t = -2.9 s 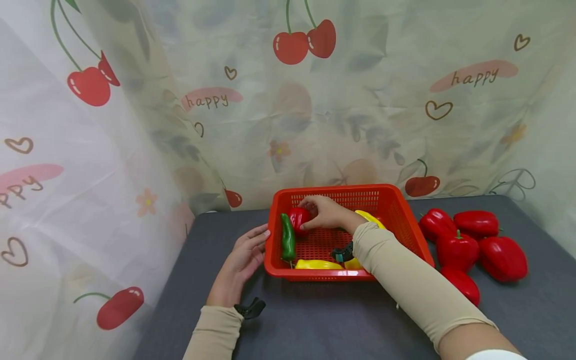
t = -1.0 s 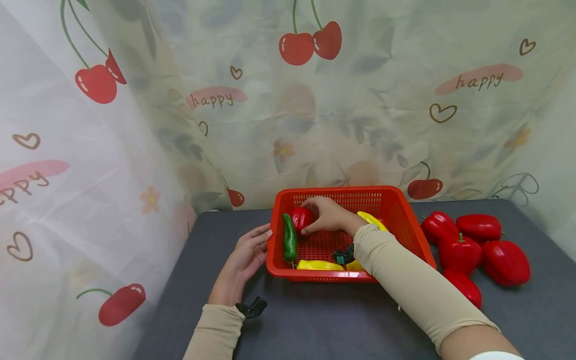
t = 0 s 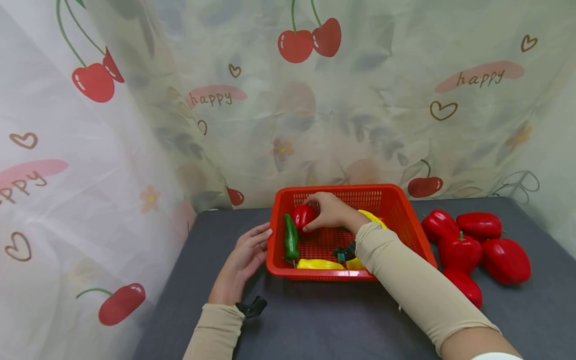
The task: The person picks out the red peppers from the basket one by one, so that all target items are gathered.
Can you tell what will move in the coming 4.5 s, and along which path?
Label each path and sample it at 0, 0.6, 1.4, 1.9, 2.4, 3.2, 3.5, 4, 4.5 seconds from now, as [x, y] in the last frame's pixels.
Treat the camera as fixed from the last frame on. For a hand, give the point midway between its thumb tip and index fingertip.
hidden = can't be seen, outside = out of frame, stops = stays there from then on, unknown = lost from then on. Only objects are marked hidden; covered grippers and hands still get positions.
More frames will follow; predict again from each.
red bell pepper: [304, 218] [306, 216] [306, 212] [303, 205] [297, 198] [309, 201] [326, 207] [363, 214] [403, 223]
right hand: [303, 216] [305, 213] [306, 207] [304, 201] [298, 197] [311, 201] [329, 207] [366, 215] [407, 224]

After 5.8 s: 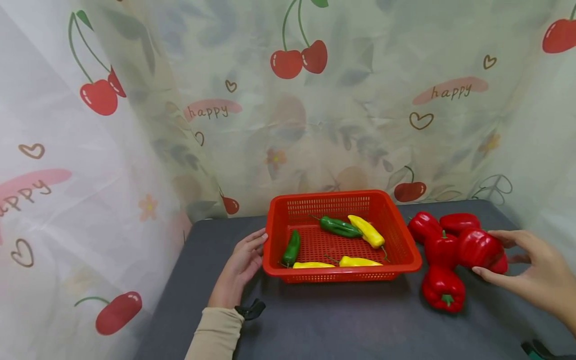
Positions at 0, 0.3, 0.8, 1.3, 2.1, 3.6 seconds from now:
red bell pepper: [480, 250] [481, 258] [481, 262] [477, 268] [474, 276] [482, 276]
right hand: [473, 251] [475, 258] [475, 267] [471, 272] [469, 278] [454, 262]

